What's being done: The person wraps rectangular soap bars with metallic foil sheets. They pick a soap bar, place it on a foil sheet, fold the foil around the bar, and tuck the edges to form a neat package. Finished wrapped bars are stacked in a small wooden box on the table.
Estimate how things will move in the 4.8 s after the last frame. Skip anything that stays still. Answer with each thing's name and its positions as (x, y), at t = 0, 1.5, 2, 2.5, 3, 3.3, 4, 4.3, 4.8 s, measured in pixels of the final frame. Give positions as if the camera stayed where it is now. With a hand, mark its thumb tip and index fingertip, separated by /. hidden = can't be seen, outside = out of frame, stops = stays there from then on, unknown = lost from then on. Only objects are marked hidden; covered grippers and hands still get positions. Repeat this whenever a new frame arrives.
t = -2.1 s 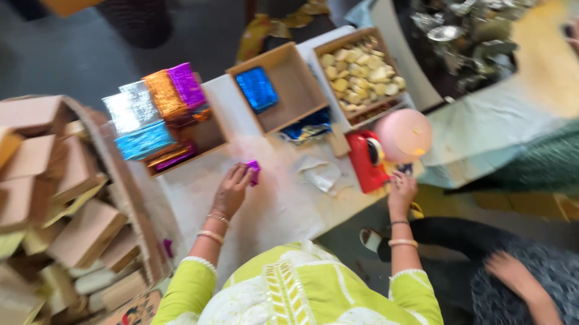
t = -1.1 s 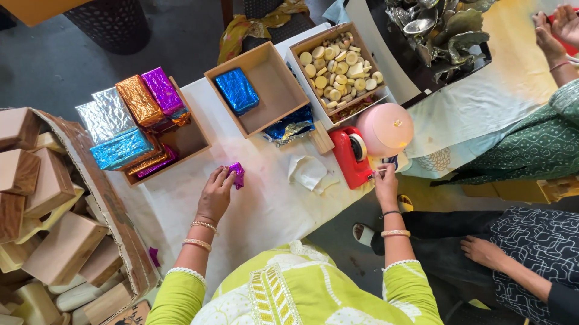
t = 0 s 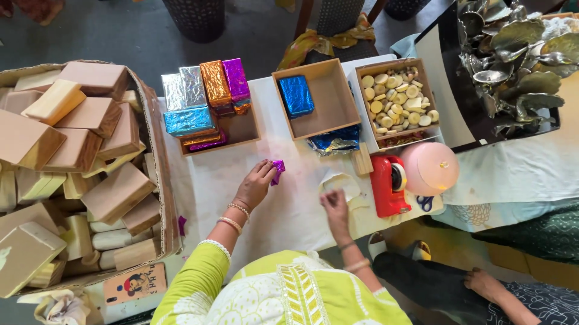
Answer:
left hand: (267, 178)/(275, 168) (267, 180)/(272, 173) (277, 177)/(280, 155) (264, 171)/(261, 158) (271, 179)/(269, 161) (272, 180)/(271, 163) stops
right hand: (322, 197)/(328, 196) (279, 172)/(282, 163) (283, 175)/(287, 164) (283, 176)/(284, 169) (280, 176)/(276, 159) (280, 177)/(273, 161) (276, 170)/(277, 167) stops

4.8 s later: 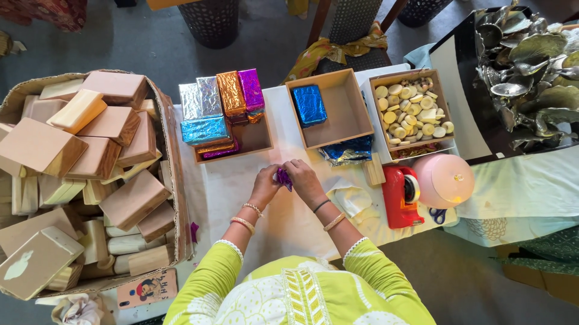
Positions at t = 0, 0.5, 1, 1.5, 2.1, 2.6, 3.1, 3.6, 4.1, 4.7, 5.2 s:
left hand: (284, 181)/(283, 168) (285, 181)/(283, 167) (283, 181)/(282, 168) (284, 180)/(282, 167) (288, 178)/(283, 166) (285, 171)/(284, 168) (285, 172)/(284, 167) (285, 172)/(285, 169) (285, 170)/(283, 168) (283, 178)/(272, 174) (279, 177)/(277, 173)
right hand: (287, 173)/(287, 170) (287, 169)/(286, 166) (286, 170)/(285, 165) (286, 161)/(286, 157) (289, 177)/(282, 170) (288, 177)/(297, 161) (290, 178)/(292, 169) (290, 175)/(301, 161) (289, 175)/(295, 164) (289, 173)/(290, 162) (287, 172)/(288, 161)

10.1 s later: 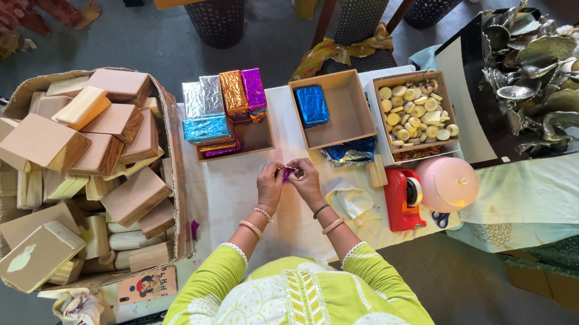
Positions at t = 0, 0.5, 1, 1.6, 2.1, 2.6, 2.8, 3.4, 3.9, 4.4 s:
left hand: (283, 170)/(282, 167) (284, 171)/(283, 166) (283, 170)/(283, 167) (284, 175)/(282, 163) (284, 172)/(285, 168) (276, 182)/(286, 170) stops
right hand: (291, 171)/(289, 165) (292, 167)/(291, 163) (289, 169)/(290, 168) (291, 173)/(290, 169) (291, 184)/(289, 170) (297, 184)/(290, 173) (294, 183)/(295, 173) (420, 216)/(428, 212) (419, 216)/(424, 218) (424, 220)/(431, 216)

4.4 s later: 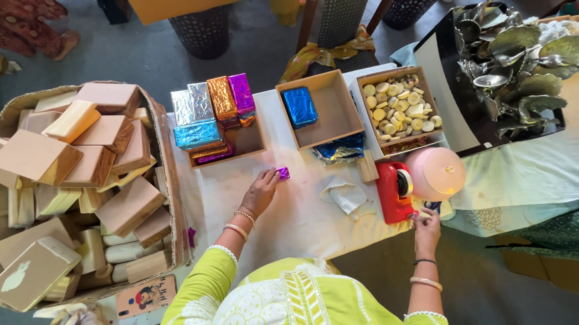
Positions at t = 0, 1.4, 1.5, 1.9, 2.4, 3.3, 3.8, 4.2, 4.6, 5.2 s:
purple foil-wrapped bar: (282, 173) (276, 172) (276, 171) (278, 170) (279, 171) (269, 185) (245, 202) (208, 157) (170, 103) (184, 109)
left hand: (273, 186)/(278, 173) (270, 184)/(275, 173) (270, 184)/(275, 173) (270, 183)/(275, 175) (271, 183)/(275, 174) (265, 191)/(258, 176) (231, 203)/(240, 186) (195, 168)/(198, 149) (168, 108)/(157, 97) (181, 115)/(172, 107)
right hand: (416, 213)/(423, 209) (280, 168)/(282, 168) (280, 168)/(282, 168) (278, 169)/(284, 160) (281, 172)/(284, 165) (300, 179)/(300, 175) (308, 194)/(307, 179) (310, 196)/(309, 182) stops

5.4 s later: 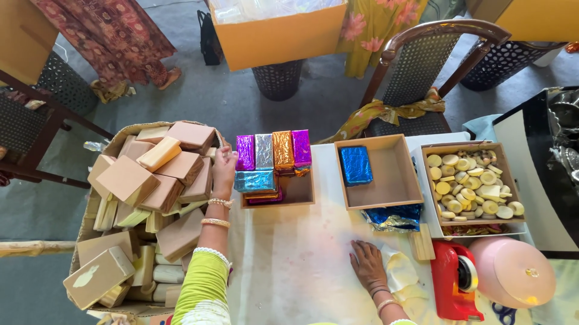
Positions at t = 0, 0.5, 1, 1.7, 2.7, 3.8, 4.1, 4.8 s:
small wooden box with swivel lid: (172, 293) (172, 293) (172, 293) (172, 293) (160, 282) (329, 288) (330, 289) (324, 288)
small white cloth: (401, 273) (401, 273) (401, 273) (401, 273) (401, 273) (401, 273) (401, 273) (382, 266)
left hand: (237, 154)/(230, 149) (263, 254)/(257, 246) (280, 312)/(273, 290) (212, 272)/(208, 273) (170, 262)/(157, 261) (320, 273)/(327, 267) (328, 273)/(333, 264) (319, 265)/(326, 268)
right hand: (351, 256)/(353, 241) (352, 254)/(353, 240) (345, 259)/(345, 246) (348, 242)/(347, 228) (371, 274)/(371, 261) (330, 284)/(332, 265) (332, 295)/(337, 270) (388, 272)/(389, 257)

